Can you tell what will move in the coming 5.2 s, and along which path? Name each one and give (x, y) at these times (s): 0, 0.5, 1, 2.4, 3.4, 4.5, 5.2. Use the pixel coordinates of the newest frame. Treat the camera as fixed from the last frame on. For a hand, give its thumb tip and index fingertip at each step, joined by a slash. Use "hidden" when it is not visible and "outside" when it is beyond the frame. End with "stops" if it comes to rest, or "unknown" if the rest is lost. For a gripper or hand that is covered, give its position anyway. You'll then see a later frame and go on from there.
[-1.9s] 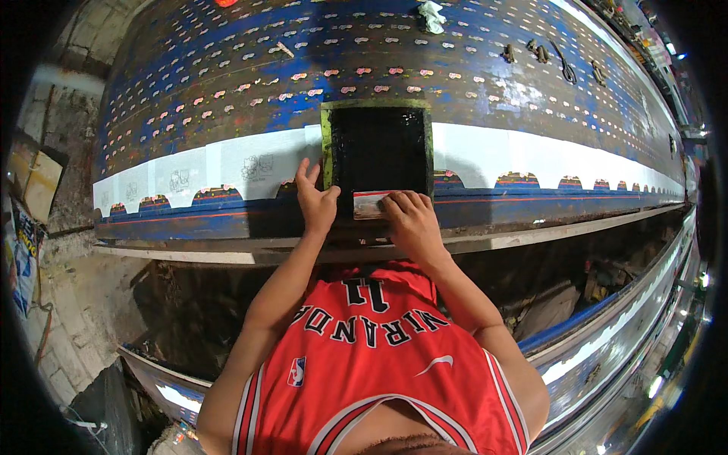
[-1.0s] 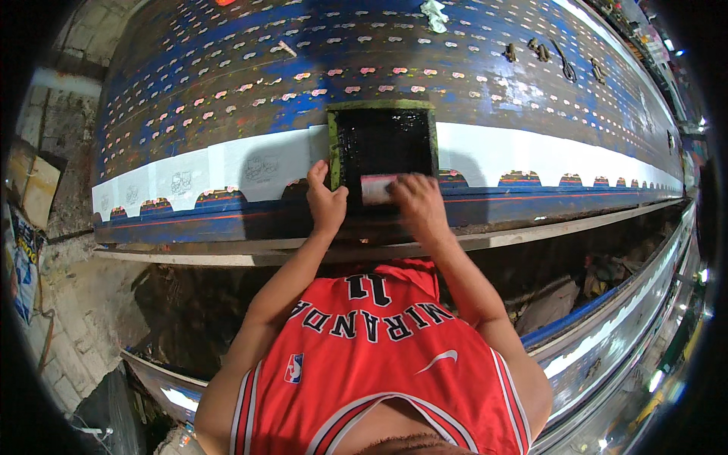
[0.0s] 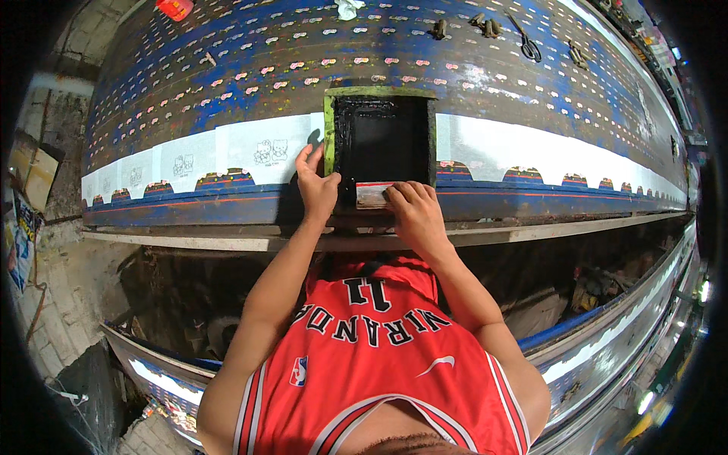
green screen printing frame: (381, 150) (381, 153) (381, 148) (474, 155) (543, 160) (537, 160) (579, 164)
small squeegee with red stripe: (383, 196) (380, 123) (384, 192) (484, 125) (550, 195) (553, 178) (586, 196)
left hand: (335, 175)/(310, 146) (337, 175)/(317, 148) (336, 176)/(315, 147) (437, 173)/(417, 145) (510, 179)/(493, 151) (512, 178)/(499, 153) (550, 182)/(545, 160)
right hand: (393, 206)/(390, 191) (394, 128)/(391, 124) (397, 205)/(389, 188) (491, 133)/(491, 124) (555, 207)/(557, 193) (557, 189)/(557, 175) (589, 204)/(591, 192)

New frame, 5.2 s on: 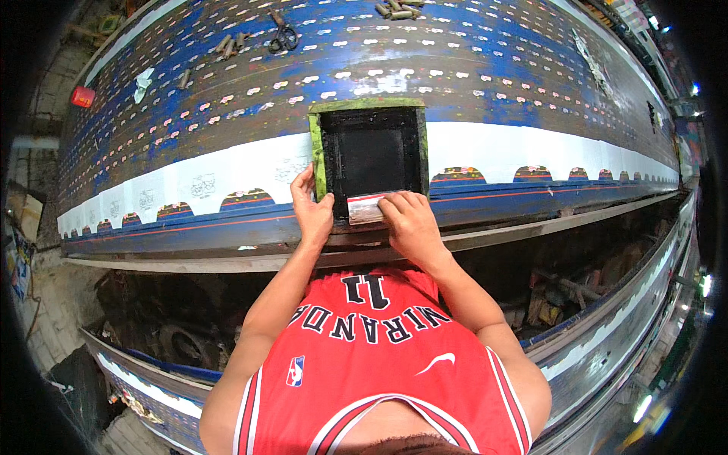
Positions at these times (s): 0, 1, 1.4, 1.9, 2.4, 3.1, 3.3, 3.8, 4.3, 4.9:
green screen printing frame: (370, 160) (403, 161) (407, 158) (479, 156) (484, 157) (483, 157) (499, 156) (547, 157) stops
small squeegee with red stripe: (375, 208) (402, 131) (417, 200) (490, 196) (506, 194) (505, 194) (511, 193) (557, 189) (565, 183) (563, 191)
left hand: (329, 195)/(307, 169) (365, 187)/(340, 160) (364, 188)/(342, 162) (438, 186)/(416, 160) (454, 183)/(432, 156) (453, 182)/(436, 157) (458, 183)/(440, 157) (515, 180)/(505, 156) (523, 178)/(511, 156) (524, 178)/(514, 157)
right hand: (391, 218)/(382, 202) (413, 138)/(411, 127) (430, 215)/(424, 197) (500, 206)/(497, 191) (514, 201)/(512, 191) (514, 204)/(510, 191) (519, 204)/(517, 189) (562, 198)/(562, 187) (569, 189)/(569, 181) (568, 196)/(566, 186)

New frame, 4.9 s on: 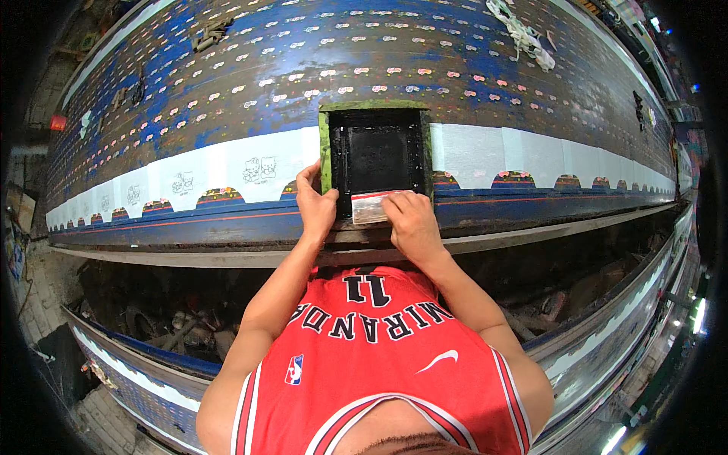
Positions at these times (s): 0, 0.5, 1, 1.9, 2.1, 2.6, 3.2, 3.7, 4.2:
green screen printing frame: (375, 163) (442, 158) (462, 160) (479, 161) (502, 160) (540, 163) (532, 163) (561, 163) (582, 168)
small squeegee with red stripe: (379, 207) (447, 199) (480, 204) (487, 203) (509, 199) (548, 197) (546, 178) (567, 198) (588, 196)
left hand: (333, 190)/(315, 165) (395, 189)/(375, 161) (426, 186)/(404, 158) (434, 189)/(416, 163) (458, 189)/(444, 162) (507, 182)/(495, 159) (508, 186)/(496, 162) (531, 187)/(524, 164) (558, 182)/(552, 162)
right hand: (393, 214)/(385, 200) (460, 211)/(454, 194) (489, 210)/(487, 199) (498, 212)/(495, 199) (518, 209)/(517, 195) (553, 204)/(553, 194) (552, 186)/(552, 175) (572, 207)/(572, 195) (591, 203)/(592, 194)

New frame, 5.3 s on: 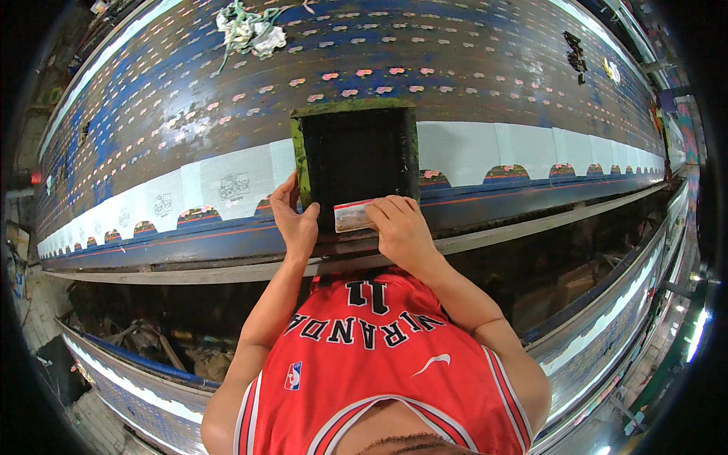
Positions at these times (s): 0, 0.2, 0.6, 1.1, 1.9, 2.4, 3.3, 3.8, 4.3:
green screen printing frame: (357, 164) (405, 159) (459, 157) (453, 159) (477, 154) (531, 154) (523, 156) (533, 154) (573, 154)
small squeegee with red stripe: (362, 215) (412, 209) (469, 199) (473, 179) (489, 198) (541, 189) (539, 135) (544, 187) (582, 182)
left hand: (314, 205)/(290, 181) (359, 199)/(336, 174) (415, 189)/(395, 165) (416, 189)/(397, 163) (435, 188)/(416, 163) (498, 179)/(488, 157) (498, 178)/(488, 157) (498, 179)/(489, 157) (548, 176)/(543, 157)
right hand: (381, 225)/(370, 211) (430, 221)/(421, 204) (481, 209)/(477, 194) (486, 183)/(482, 177) (498, 207)/(496, 194) (546, 197)/(547, 187) (546, 139)/(544, 137) (551, 195)/(548, 184) (585, 187)/(586, 179)

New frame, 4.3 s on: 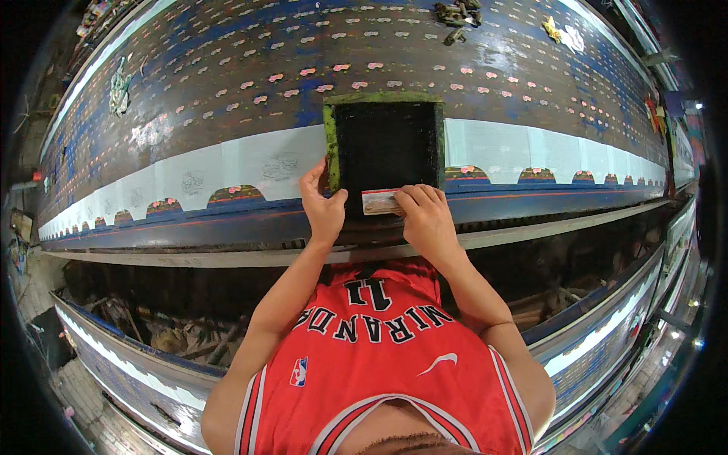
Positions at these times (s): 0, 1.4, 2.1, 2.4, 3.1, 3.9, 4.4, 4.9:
green screen printing frame: (386, 156) (427, 153) (489, 158) (489, 159) (518, 157) (547, 160) (547, 161) (580, 161)
small squeegee with red stripe: (390, 201) (433, 201) (507, 198) (502, 140) (526, 197) (567, 195) (565, 181) (587, 193)
left hand: (341, 191)/(321, 166) (380, 191)/(358, 164) (457, 183)/(440, 158) (455, 184)/(440, 159) (478, 184)/(465, 159) (527, 180)/(516, 159) (526, 181)/(515, 160) (553, 185)/(549, 165)
right hand: (404, 209)/(399, 196) (448, 209)/(442, 194) (515, 202)/(514, 195) (513, 148)/(511, 143) (533, 205)/(533, 193) (572, 200)/(572, 194) (570, 189)/(570, 180) (590, 199)/(592, 189)

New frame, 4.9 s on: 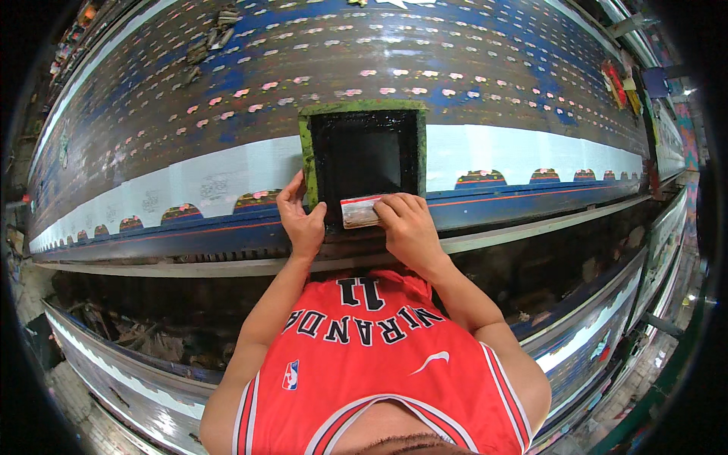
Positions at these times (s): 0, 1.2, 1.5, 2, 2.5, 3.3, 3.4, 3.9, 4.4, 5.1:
green screen printing frame: (365, 163) (424, 162) (460, 158) (513, 160) (504, 160) (507, 160) (507, 161) (517, 156) (562, 159) (554, 159)
small squeegee with red stripe: (369, 212) (440, 205) (468, 201) (521, 193) (528, 201) (517, 139) (514, 137) (524, 191) (568, 186) (565, 143)
left hand: (322, 204)/(296, 180) (386, 191)/(365, 167) (414, 192)/(394, 167) (478, 182)/(462, 157) (477, 182)/(462, 159) (478, 181)/(466, 159) (479, 182)/(466, 159) (482, 184)/(470, 159) (536, 180)/(529, 159) (536, 179)/(527, 160)
right hand: (384, 220)/(378, 206) (453, 213)/(446, 202) (480, 209)/(477, 197) (528, 201)/(528, 189) (534, 207)/(533, 197) (523, 145)/(524, 140) (520, 144)/(521, 139) (531, 200)/(530, 189) (572, 195)/(573, 184) (568, 151)/(569, 145)

